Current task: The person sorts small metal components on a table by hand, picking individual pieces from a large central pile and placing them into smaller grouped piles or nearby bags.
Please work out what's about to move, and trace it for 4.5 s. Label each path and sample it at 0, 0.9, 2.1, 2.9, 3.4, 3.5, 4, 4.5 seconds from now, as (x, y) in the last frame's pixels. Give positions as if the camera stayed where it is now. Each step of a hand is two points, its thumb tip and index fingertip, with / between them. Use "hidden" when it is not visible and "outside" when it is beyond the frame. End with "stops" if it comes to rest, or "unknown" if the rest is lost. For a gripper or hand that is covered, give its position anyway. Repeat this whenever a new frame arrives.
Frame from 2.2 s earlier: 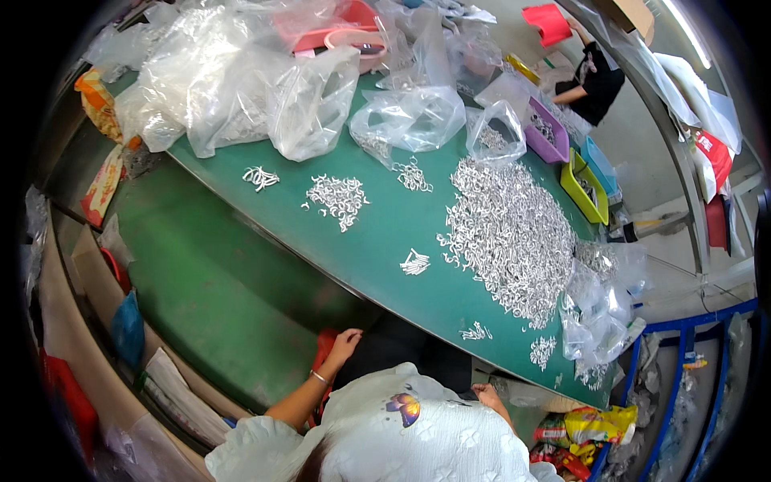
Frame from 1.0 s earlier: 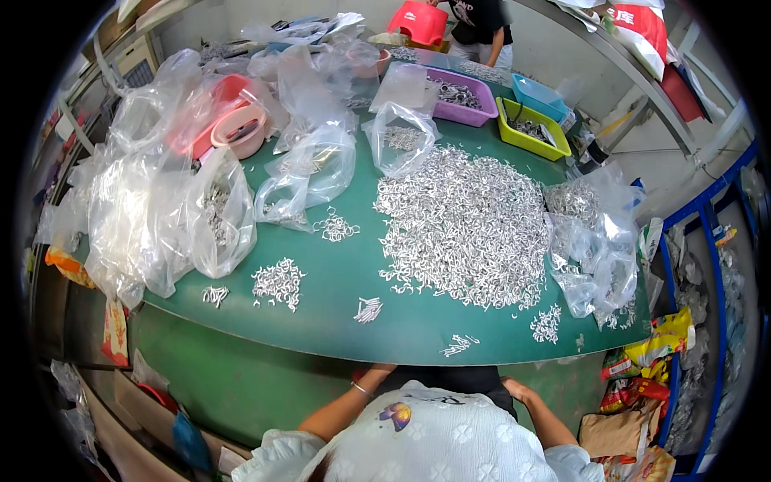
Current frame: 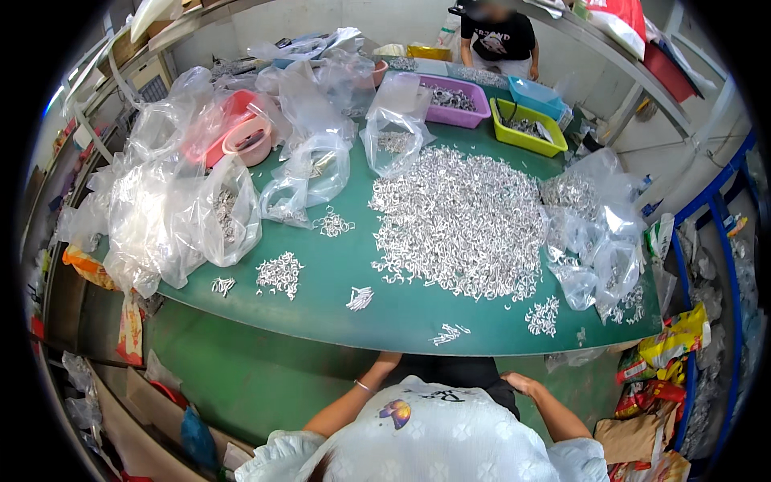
small silver metal rings: hidden hidden hidden hidden hidden (502, 274) (540, 277) hidden
right hand: (497, 378)/(490, 384) (482, 377)/(475, 380) (518, 283)/(522, 275) (470, 266)/(476, 266) (528, 263)/(519, 258) (506, 272)/(499, 272) (543, 260)/(539, 272) (598, 155)/(596, 161)

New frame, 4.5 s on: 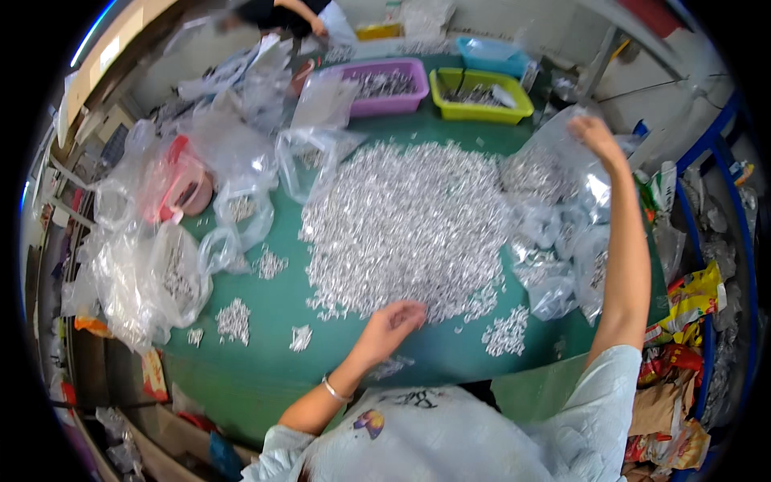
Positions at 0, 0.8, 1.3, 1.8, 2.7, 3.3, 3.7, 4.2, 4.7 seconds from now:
small silver metal piece: hidden hidden hidden hidden (477, 276) (459, 287) (491, 238) (475, 244) (458, 251)
left hand: (417, 318)/(422, 306) (388, 292)/(388, 273) (377, 272)/(379, 257) (389, 285)/(393, 260) (439, 285)/(444, 277) (441, 280)/(441, 276) (467, 250)/(471, 224) (416, 270)/(426, 255) (459, 258)/(455, 246)
right hand: (572, 119)/(571, 127) (420, 294)/(418, 272) (448, 265)/(448, 249) (421, 288)/(422, 258) (474, 277)/(476, 273) (465, 274)/(455, 277) (484, 240)/(487, 235) (482, 233)/(486, 232) (462, 248)/(465, 248)

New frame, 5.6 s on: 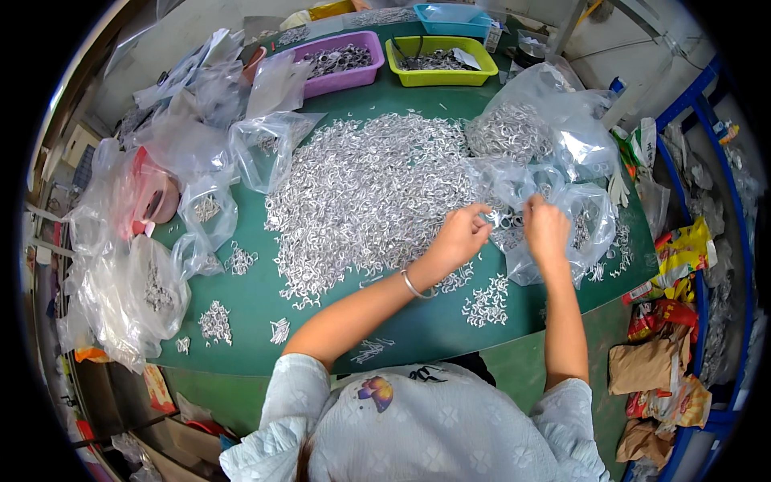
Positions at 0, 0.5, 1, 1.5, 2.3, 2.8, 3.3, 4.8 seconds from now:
left hand: (485, 227)/(489, 215) (404, 252)/(410, 229) (400, 269)/(393, 254) (369, 270)/(365, 255) (183, 475)/(174, 472) outside outside (315, 312)/(309, 288)
right hand: (525, 206)/(532, 208) (450, 213)/(442, 221) (415, 228)/(418, 212) (415, 244)/(417, 222) (412, 251)/(414, 230) (413, 299)/(411, 287) (431, 304)/(430, 292) (430, 282)/(423, 279)

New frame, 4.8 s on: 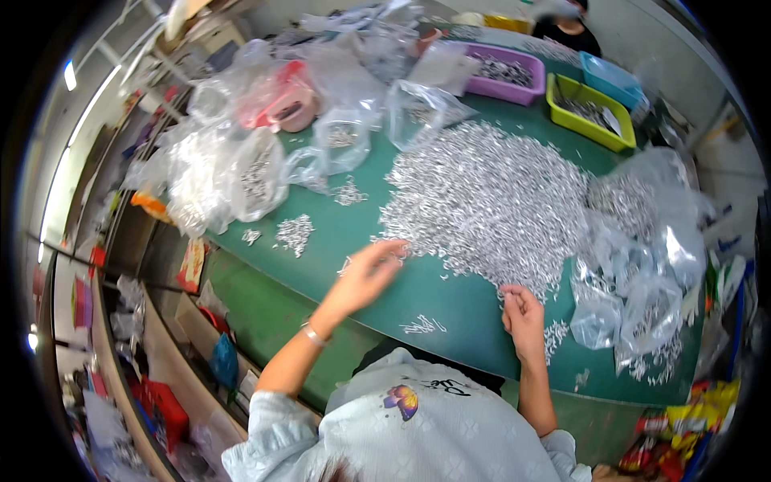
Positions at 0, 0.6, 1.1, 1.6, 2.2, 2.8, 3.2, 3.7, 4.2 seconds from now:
silver metal ring: hidden (493, 294) (460, 242) (444, 240) (465, 237) hidden hidden hidden (462, 284)
left hand: (398, 266)/(404, 244) (493, 301)/(497, 286) (452, 236)/(460, 243) (441, 231)/(448, 237) (455, 224)/(473, 221) (427, 236)/(434, 228) (445, 233)/(443, 215) (452, 259)/(453, 236) (462, 260)/(485, 266)
right hand: (506, 297)/(501, 292) (509, 289)/(500, 268) (497, 251)/(497, 235) (474, 247)/(480, 218) (495, 211)/(497, 198) (439, 231)/(434, 203) (478, 244)/(474, 232) (469, 270)/(470, 234) (465, 298)/(470, 274)

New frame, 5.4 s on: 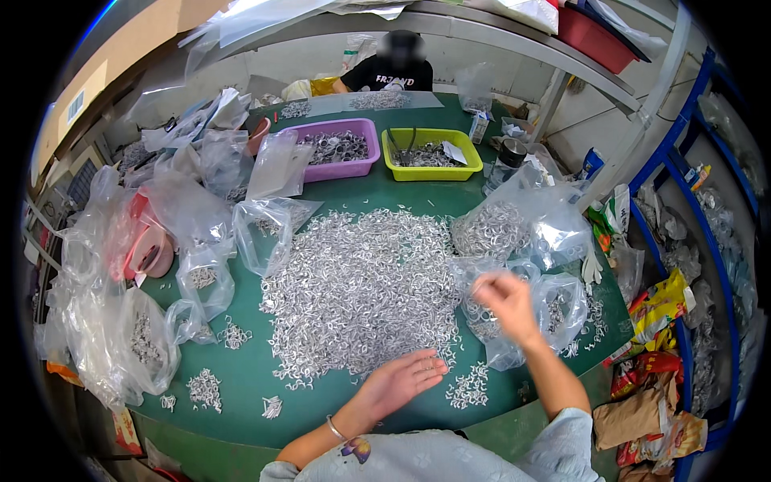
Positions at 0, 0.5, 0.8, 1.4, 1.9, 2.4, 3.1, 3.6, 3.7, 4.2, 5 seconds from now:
left hand: (415, 354)/(436, 352) (363, 356)/(379, 350) (384, 347)/(383, 327) (335, 353)/(335, 339) (359, 360)/(364, 347) (364, 339)/(365, 333) (253, 339)/(252, 328) (341, 332)/(331, 307) (343, 337)/(335, 311) (344, 384)/(350, 366) (339, 390)/(334, 369)
right hand: (476, 291)/(475, 289) (535, 200)/(533, 193) (396, 376)/(391, 345) (413, 343)/(409, 333) (412, 318)/(415, 316) (425, 329)/(418, 323) (401, 346)/(389, 351) (376, 305)/(360, 297) (381, 319)/(366, 312) (370, 338)/(368, 331) (391, 370)/(390, 364)

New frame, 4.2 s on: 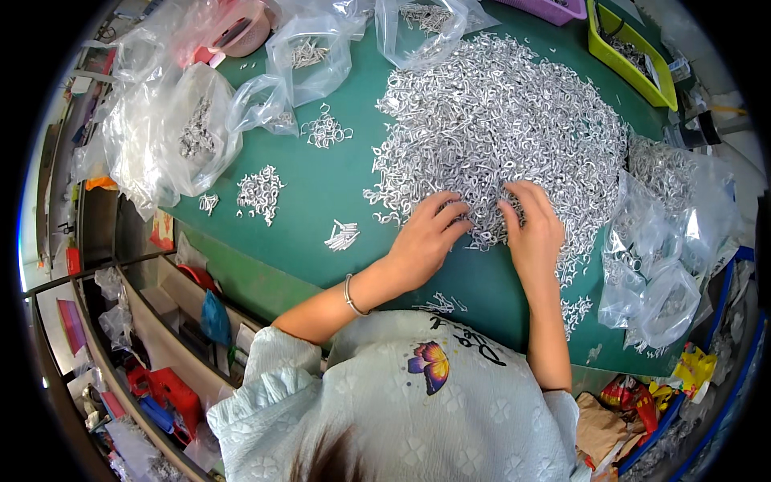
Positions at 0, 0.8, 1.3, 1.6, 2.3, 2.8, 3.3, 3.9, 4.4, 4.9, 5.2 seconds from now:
thin silver metal pin: hidden hidden hidden hidden hidden hidden hidden hidden hidden (528, 200) (522, 225)
left hand: (446, 241)/(467, 224) (436, 246)/(448, 219) (433, 246)/(445, 225) (428, 237)/(440, 212) (432, 232)/(436, 198) (460, 228)/(458, 184) (485, 281)/(501, 266) (445, 226)/(450, 218) (427, 230)/(426, 205) (429, 222)/(426, 199) (455, 242)/(458, 219)
right hand: (509, 203)/(510, 193) (507, 252)/(512, 245) (505, 220)/(509, 219) (608, 279)/(607, 278) (741, 211)/(739, 212) (605, 245)/(590, 230) (533, 245)/(498, 233) (495, 230)/(488, 221) (490, 173)/(488, 166) (533, 193)/(525, 188) (527, 212)/(514, 211)

